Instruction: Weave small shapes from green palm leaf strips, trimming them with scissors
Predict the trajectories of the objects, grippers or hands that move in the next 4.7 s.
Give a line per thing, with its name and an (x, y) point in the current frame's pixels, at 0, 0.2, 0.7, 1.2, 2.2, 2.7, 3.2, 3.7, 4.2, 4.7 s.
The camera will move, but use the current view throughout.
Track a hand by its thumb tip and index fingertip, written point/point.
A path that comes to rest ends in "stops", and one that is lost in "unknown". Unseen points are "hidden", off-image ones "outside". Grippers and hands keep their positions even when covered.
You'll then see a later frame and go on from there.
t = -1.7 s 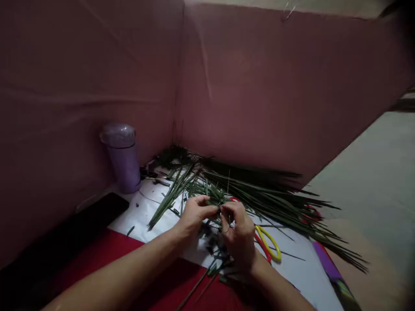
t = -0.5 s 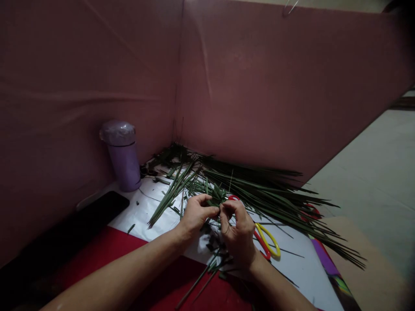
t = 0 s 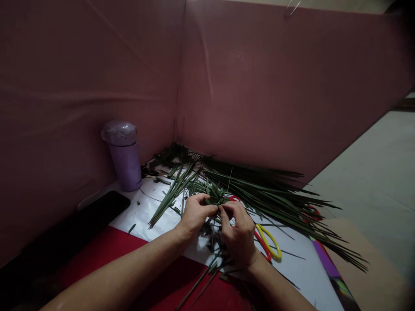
woven green palm leaf shape: (217, 197) (217, 195) (217, 196) (215, 194) (211, 201) (225, 213) (228, 218) stops
left hand: (220, 209)/(218, 205) (219, 206)/(216, 202) (216, 201)/(207, 195) (212, 198)/(205, 191) (209, 199)/(204, 193) (226, 219)/(220, 212) (231, 226)/(224, 219) (229, 229)/(225, 222) (229, 229)/(229, 227) (224, 226)/(226, 223)
right hand: (224, 210)/(221, 209) (226, 211)/(223, 209) (213, 225)/(204, 219) (212, 242)/(209, 223) (236, 201)/(233, 202) (236, 224)/(237, 222) (238, 228)/(238, 226) (236, 233)/(234, 231) (234, 235)/(230, 236) (233, 232)/(229, 235)

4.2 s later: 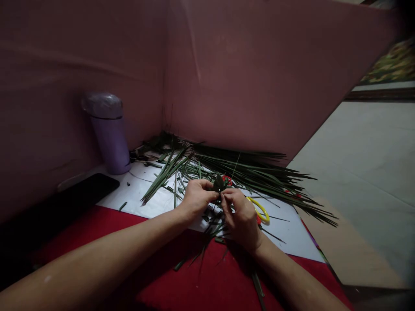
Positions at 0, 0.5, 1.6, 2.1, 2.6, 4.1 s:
left hand: (221, 196)/(220, 194) (216, 196)/(218, 194) (215, 200)/(213, 194) (215, 200)/(215, 195) (217, 197)/(214, 192) (215, 193)/(211, 184)
right hand: (226, 200)/(222, 201) (224, 198)/(221, 200) (218, 200)/(215, 204) (222, 198)/(219, 201) (222, 196)/(220, 197) (231, 193)/(230, 191)

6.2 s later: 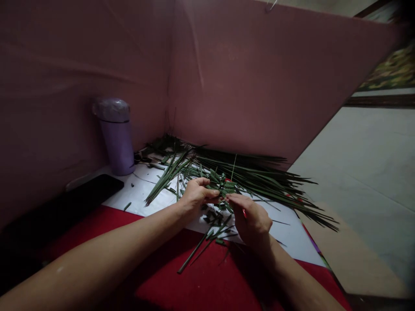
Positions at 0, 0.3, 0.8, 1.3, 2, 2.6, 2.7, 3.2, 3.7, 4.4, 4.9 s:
left hand: (218, 194)/(212, 183) (222, 195)/(214, 184) (223, 195)/(215, 186) (225, 196)/(217, 187) (224, 196)/(217, 187) (225, 198)/(219, 189) (225, 198)/(219, 190) (226, 199)/(219, 191) stops
right hand: (235, 204)/(227, 199) (232, 205)/(223, 201) (231, 205)/(222, 202) (231, 205)/(222, 202) (230, 205)/(222, 202) (231, 204)/(221, 202) (231, 204)/(222, 201) (230, 203)/(222, 202) (235, 200)/(227, 196) (234, 198)/(232, 195) (231, 195)/(234, 188)

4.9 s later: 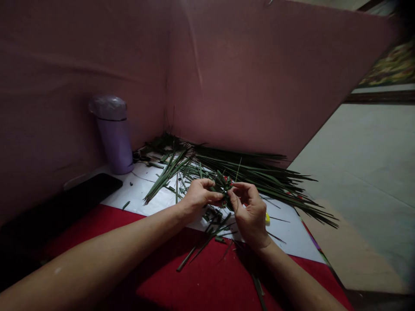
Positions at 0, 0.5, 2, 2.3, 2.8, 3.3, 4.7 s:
woven green palm leaf shape: (224, 187) (222, 188) (213, 192) stops
small red-handled scissors: (227, 179) (227, 179) (227, 179) (227, 179) (227, 179) (222, 181) (224, 198)
left hand: (226, 197)/(220, 190) (224, 196)/(219, 191) (215, 181)/(215, 178) (226, 188)/(225, 192) (218, 182)/(217, 183) (216, 182)/(215, 183) (219, 185)/(218, 187)
right hand: (230, 193)/(234, 186) (228, 193)/(233, 186) (222, 194)/(220, 200) (225, 192)/(221, 198) (244, 184)/(237, 184) (228, 182)/(224, 178) (221, 200)/(223, 198)

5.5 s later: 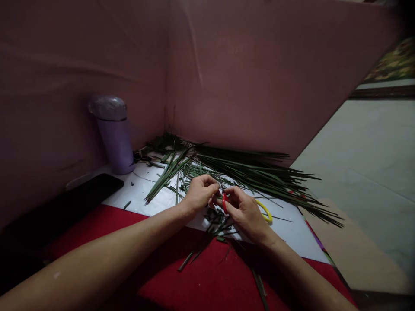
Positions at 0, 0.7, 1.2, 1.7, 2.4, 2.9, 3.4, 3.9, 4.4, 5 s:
woven green palm leaf shape: (214, 192) (214, 192) (214, 192) (215, 188) (216, 184) (221, 181) (220, 182) (224, 184) stops
small red-handled scissors: (224, 200) (235, 193) stops
left hand: (220, 186)/(219, 187) (220, 184)/(219, 187) (210, 174)/(207, 172) unknown
right hand: (222, 200)/(222, 198) (240, 194)/(234, 190) (230, 189)/(227, 194) (235, 189)/(234, 189) (220, 212)/(215, 210) (220, 201)/(221, 201) (236, 199)/(229, 189) (241, 201)/(233, 194) (244, 199)/(237, 199) (241, 199)/(236, 197)

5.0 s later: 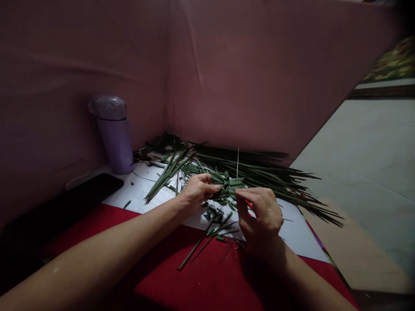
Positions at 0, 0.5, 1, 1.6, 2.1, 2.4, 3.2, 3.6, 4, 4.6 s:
woven green palm leaf shape: (227, 185) (228, 185) (229, 186) (231, 188) (227, 187) (223, 185) (224, 187) (229, 193) (221, 188) (225, 194)
left hand: (224, 188)/(218, 185) (224, 188)/(220, 183) (225, 189)/(222, 184) (228, 192)/(227, 189) (229, 191)/(226, 192) (223, 186)/(217, 187) (226, 191)/(224, 191) (230, 189)/(231, 196) (220, 189)/(219, 185) (216, 192)/(223, 188)
right hand: (241, 198)/(236, 195) (240, 198)/(235, 196) (235, 206)/(227, 202) (237, 200)/(229, 196) (234, 194)/(230, 194) (238, 193)/(234, 189) (235, 193)/(235, 186) (236, 190)/(236, 185) (224, 198)/(227, 186) (225, 196)/(227, 198)

